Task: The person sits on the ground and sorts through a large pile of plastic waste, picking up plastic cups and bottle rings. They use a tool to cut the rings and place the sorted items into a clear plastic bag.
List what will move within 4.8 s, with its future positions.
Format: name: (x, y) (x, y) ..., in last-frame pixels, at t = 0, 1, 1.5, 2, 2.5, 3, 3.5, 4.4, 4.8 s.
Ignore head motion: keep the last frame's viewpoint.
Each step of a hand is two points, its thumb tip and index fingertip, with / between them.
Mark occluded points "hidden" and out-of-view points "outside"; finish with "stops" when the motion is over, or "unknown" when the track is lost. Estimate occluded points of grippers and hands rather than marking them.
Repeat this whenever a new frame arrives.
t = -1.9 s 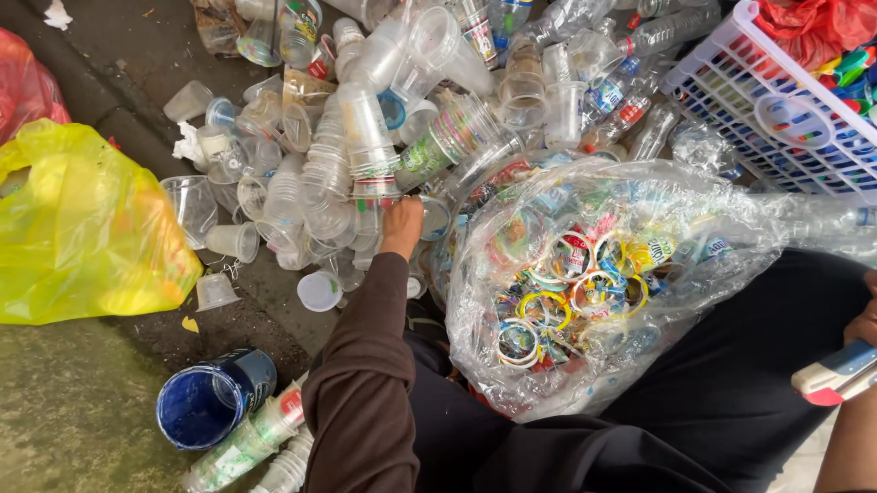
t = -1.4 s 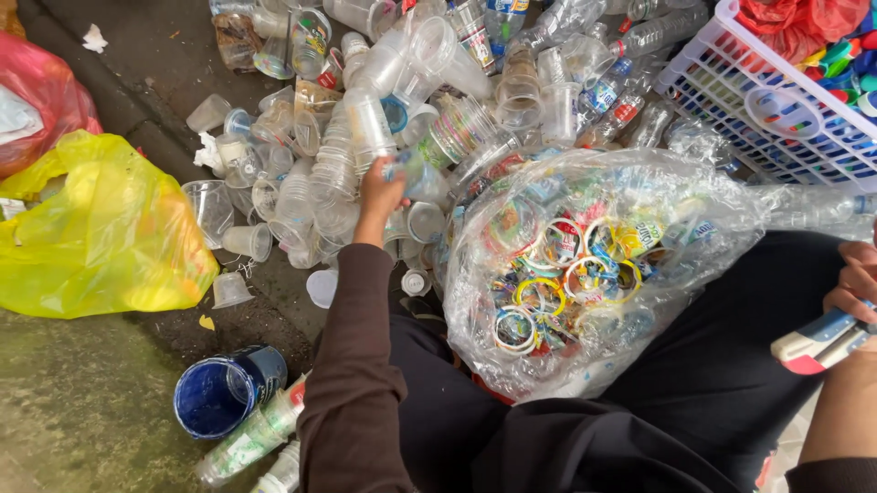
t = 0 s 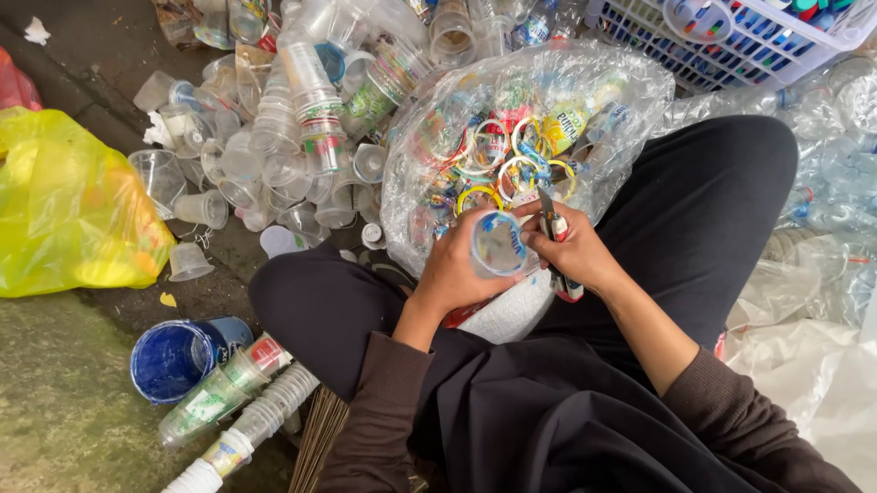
clear plastic cup with blue lid remnant: (497, 244) (483, 235) (477, 234) (473, 231) (467, 218) (469, 215) (469, 226) (479, 191) (459, 186)
red, white and blue utility knife: (559, 246) (579, 253) (581, 246) (546, 256) (557, 264) (554, 259) (572, 240) (538, 242) (524, 225)
left hand: (518, 282)/(487, 213) (504, 267)/(482, 205) (499, 259)/(475, 205) (483, 250)/(480, 200) (469, 217)/(469, 184) (457, 212)/(467, 185) (454, 216)/(461, 204) (501, 213)/(438, 174) (466, 209)/(410, 155)
right hand: (525, 238)/(518, 216) (530, 257)/(541, 241) (525, 251)/(535, 236) (510, 255)/(502, 221) (504, 253)/(499, 211) (508, 239)/(494, 212) (512, 222)/(493, 198) (511, 210)/(515, 225) (487, 212)/(498, 204)

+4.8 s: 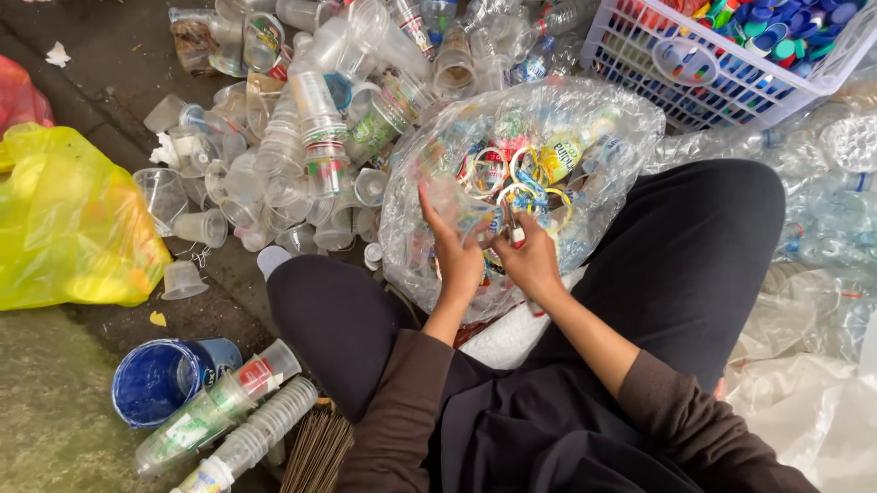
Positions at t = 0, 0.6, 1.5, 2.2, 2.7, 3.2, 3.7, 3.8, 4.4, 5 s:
clear plastic cup with blue lid remnant: (460, 214) (461, 221) (468, 212) (467, 222) (477, 219) (467, 220) (465, 224) (467, 225) stops
red, white and blue utility knife: (522, 253) (521, 241) (528, 242) (540, 277) (543, 281) (546, 281) (537, 287) (534, 286) (545, 285) (544, 286)
left hand: (467, 237)/(415, 183) (460, 202)/(435, 185) (462, 235)/(424, 206) (452, 238)/(421, 195) (462, 247)/(453, 191) (450, 240)/(441, 192) (450, 241)/(438, 200) (453, 243)/(442, 204) stops
right hand: (486, 240)/(497, 233) (494, 219)/(499, 219) (491, 224)/(510, 208) (494, 274)/(501, 249) (495, 273)/(501, 253) (495, 276)/(501, 254) (491, 282)/(496, 262) stops

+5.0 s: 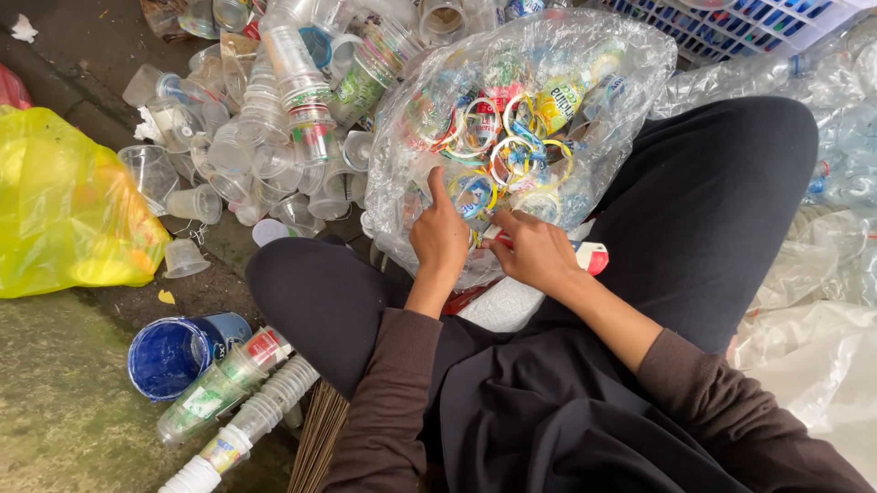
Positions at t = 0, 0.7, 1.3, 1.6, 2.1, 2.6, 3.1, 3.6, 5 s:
red, white and blue utility knife: (544, 248) (536, 240) (539, 240) (541, 241) (551, 241) (535, 248) (533, 255) (532, 265) (544, 242)
right hand: (491, 246)/(495, 227) (481, 246)/(486, 227) (485, 247)/(492, 225) (488, 244)/(494, 224) (503, 247)/(503, 225) (498, 212)/(506, 233) (501, 205)/(500, 223) (498, 210)/(490, 227) (490, 231)/(499, 211)

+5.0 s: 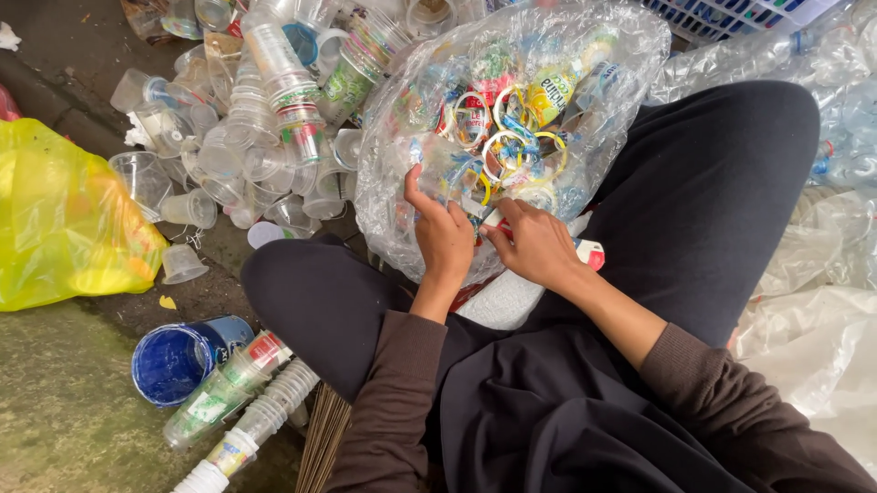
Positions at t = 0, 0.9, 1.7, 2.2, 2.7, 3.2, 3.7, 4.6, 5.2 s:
clear plastic cup with blue lid remnant: (449, 175) (460, 175) (458, 180) (447, 178) (437, 183) (464, 171) (472, 166) (463, 207) (459, 193)
red, white and blue utility knife: (541, 237) (558, 238) (548, 231) (536, 235) (538, 221) (521, 223) (545, 190) (521, 219) (531, 235)
left hand: (450, 207)/(415, 167) (455, 210)/(431, 172) (442, 208)/(420, 170) (437, 208)/(414, 166) (424, 208)/(401, 173) (466, 209)/(439, 169) (483, 203)/(474, 165) (503, 221)/(471, 188) (505, 199)/(462, 169)
right hand: (486, 229)/(495, 208) (497, 238)/(507, 212) (504, 220)/(505, 198) (487, 214)/(489, 228) (503, 186)/(506, 212) (492, 199)/(496, 209) (520, 155)/(517, 159) (491, 199)/(495, 189) (494, 215)/(492, 173)

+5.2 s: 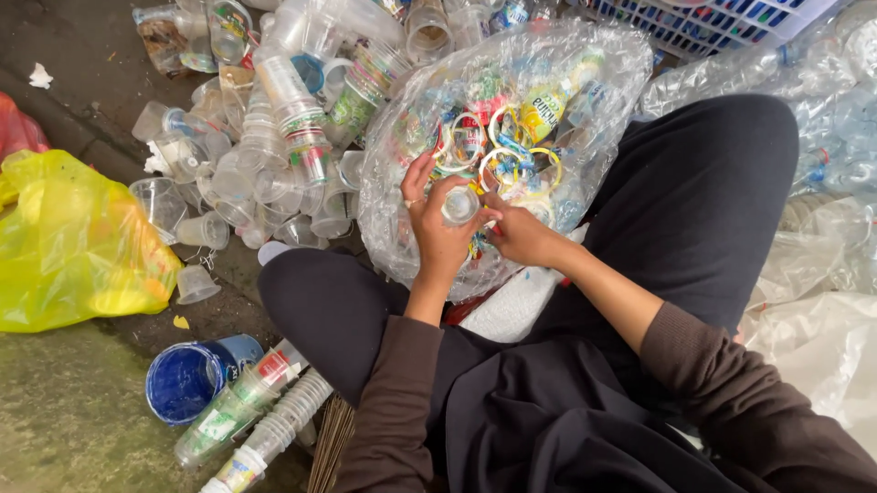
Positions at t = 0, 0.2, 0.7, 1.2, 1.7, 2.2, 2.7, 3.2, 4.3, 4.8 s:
clear plastic cup with blue lid remnant: (459, 205) (437, 202) (428, 199) (418, 201) (426, 208) (437, 207) (438, 211) (441, 214) (439, 206) (435, 205)
red, white and blue utility knife: (530, 246) (537, 223) (512, 254) (499, 260) (503, 264) (518, 246) (516, 249) (523, 232) (514, 248) (513, 251)
left hand: (503, 211)/(462, 183) (422, 179)/(397, 174) (402, 194)/(410, 187) (384, 189)/(398, 174) (404, 200)/(403, 175) (411, 196)/(418, 191) (410, 190)/(418, 192) (416, 198)/(424, 199) (432, 192)/(433, 193) (410, 191)/(418, 192)
right hand: (493, 228)/(491, 188) (502, 195)/(505, 189) (483, 244)/(488, 204) (473, 243)/(459, 234) (457, 258)/(460, 247) (471, 249)/(471, 235) (466, 253)/(472, 242) (476, 242)/(478, 231) (475, 239)/(455, 214) (478, 248)/(480, 229)

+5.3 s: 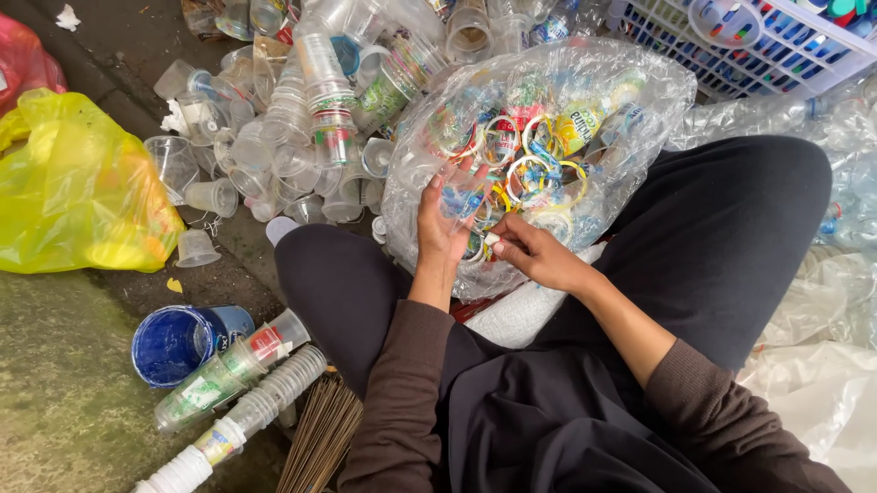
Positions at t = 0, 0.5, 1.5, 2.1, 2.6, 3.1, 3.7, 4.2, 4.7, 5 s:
red, white and blue utility knife: (532, 256) (533, 238) (531, 257) (538, 251) (553, 234) (541, 220) (539, 246) (539, 254) (537, 247) (547, 231)
left hand: (437, 174)/(452, 167) (435, 175)/(446, 174) (429, 175)/(438, 175) (424, 174)/(432, 181) (430, 182)/(445, 190) (436, 174)/(446, 189) (428, 172)/(438, 176) (444, 181)/(455, 176) (438, 176)/(451, 170) (438, 178)/(448, 176)
right hand: (496, 248)/(495, 238) (493, 237)/(495, 216) (495, 244)/(481, 232) (496, 246)/(489, 224) (498, 223)/(483, 194) (498, 217)/(516, 193) (515, 204)/(507, 215) (498, 231)/(502, 253) (490, 248)/(493, 226) (495, 232)/(501, 202)

